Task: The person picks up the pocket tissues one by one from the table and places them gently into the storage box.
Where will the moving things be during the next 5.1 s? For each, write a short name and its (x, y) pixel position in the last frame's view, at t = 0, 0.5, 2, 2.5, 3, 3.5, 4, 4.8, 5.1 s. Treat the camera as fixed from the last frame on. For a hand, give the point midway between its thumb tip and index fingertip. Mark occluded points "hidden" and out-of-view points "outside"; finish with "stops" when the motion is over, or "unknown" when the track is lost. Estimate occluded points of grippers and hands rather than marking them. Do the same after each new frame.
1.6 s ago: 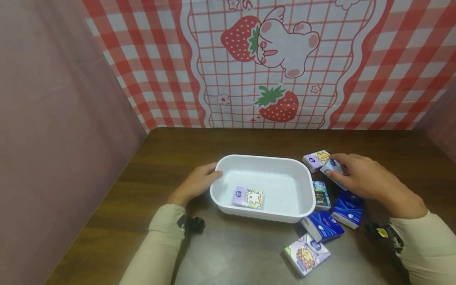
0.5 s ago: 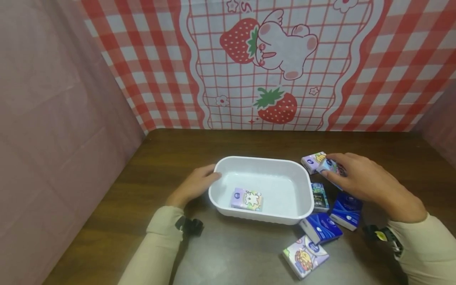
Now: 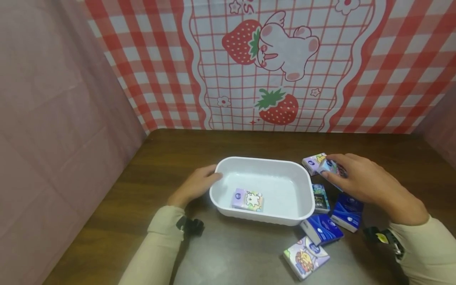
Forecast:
light blue cartoon tissue pack: (330, 169) (329, 169) (321, 169) (317, 170) (314, 172) (311, 174) (307, 175) (302, 177) (299, 178)
right hand: (327, 166) (325, 165) (317, 167) (312, 170) (310, 172) (307, 174) (303, 176) (299, 176) (297, 177)

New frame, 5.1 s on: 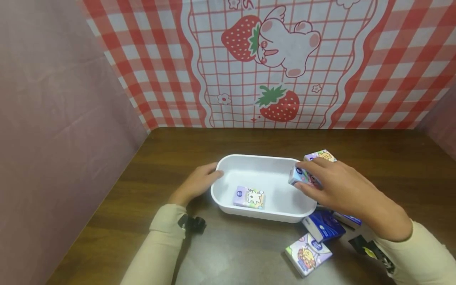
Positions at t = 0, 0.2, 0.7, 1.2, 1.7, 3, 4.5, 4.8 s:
light blue cartoon tissue pack: (301, 176) (301, 176) (297, 179) (294, 181) (290, 185) (288, 193) stops
right hand: (298, 175) (297, 175) (295, 177) (291, 180) (287, 185) (285, 193) (282, 196) (282, 196)

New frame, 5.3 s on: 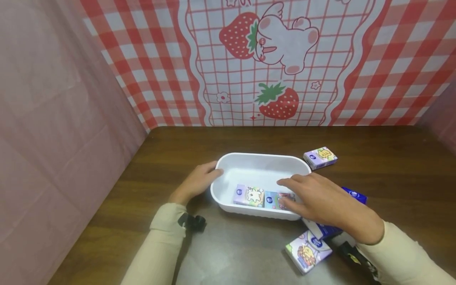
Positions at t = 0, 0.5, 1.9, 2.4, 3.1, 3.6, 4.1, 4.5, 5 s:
right hand: (282, 193) (286, 188) (305, 171) (311, 172) (316, 174) (314, 178) (310, 186) (310, 189) (309, 190)

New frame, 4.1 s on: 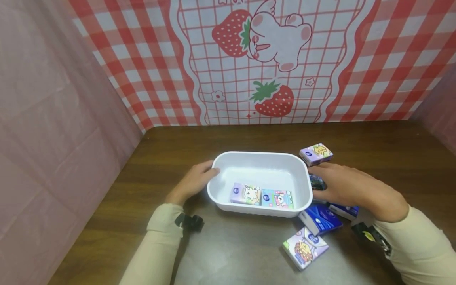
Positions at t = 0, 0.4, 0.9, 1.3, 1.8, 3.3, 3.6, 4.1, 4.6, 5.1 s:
black and teal floral tissue pack: (318, 184) (318, 187) (318, 187) (318, 185) (317, 182) (322, 170) (324, 166) (328, 163) (327, 161) (323, 162)
right hand: (306, 183) (306, 186) (305, 187) (306, 185) (308, 180) (319, 169) (321, 165) (323, 160) (321, 158) (318, 159)

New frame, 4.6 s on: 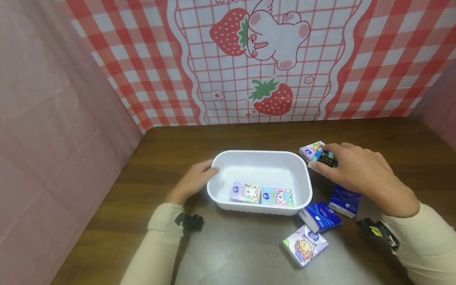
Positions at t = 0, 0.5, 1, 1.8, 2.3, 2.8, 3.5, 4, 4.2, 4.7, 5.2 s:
black and teal floral tissue pack: (326, 159) (321, 160) (314, 162) (299, 167) (295, 170) (294, 170) (289, 175) (289, 175) stops
right hand: (320, 156) (317, 157) (309, 160) (296, 164) (291, 168) (289, 169) (286, 176) stops

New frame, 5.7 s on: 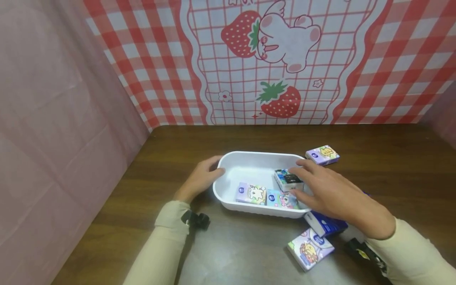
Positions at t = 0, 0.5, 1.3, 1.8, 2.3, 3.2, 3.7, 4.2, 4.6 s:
right hand: (293, 180) (305, 172) (327, 181) (332, 181) (340, 181) (342, 185) (341, 186) stops

